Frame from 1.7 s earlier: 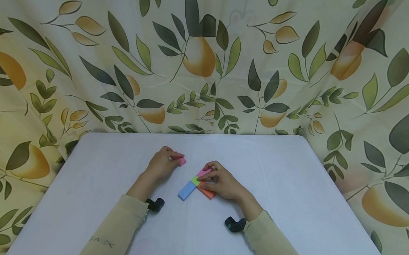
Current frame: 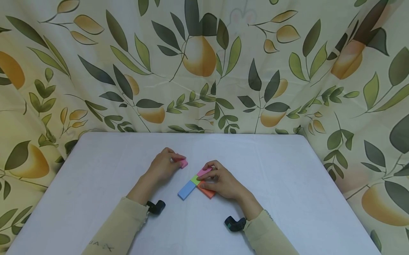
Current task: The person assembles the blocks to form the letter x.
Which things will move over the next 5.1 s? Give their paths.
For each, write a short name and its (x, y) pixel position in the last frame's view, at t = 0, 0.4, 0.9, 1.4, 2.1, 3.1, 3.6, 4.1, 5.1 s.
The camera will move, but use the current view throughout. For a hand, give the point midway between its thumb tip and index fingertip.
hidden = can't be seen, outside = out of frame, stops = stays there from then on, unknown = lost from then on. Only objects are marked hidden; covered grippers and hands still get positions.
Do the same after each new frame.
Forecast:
pink rectangular block: (183, 163) (183, 164) (184, 165) (185, 166) (186, 167) (188, 168) (188, 169) stops
left hand: (191, 161) (192, 162) (193, 163) (193, 163) (194, 165) (195, 167) (196, 167) (196, 168) (198, 170)

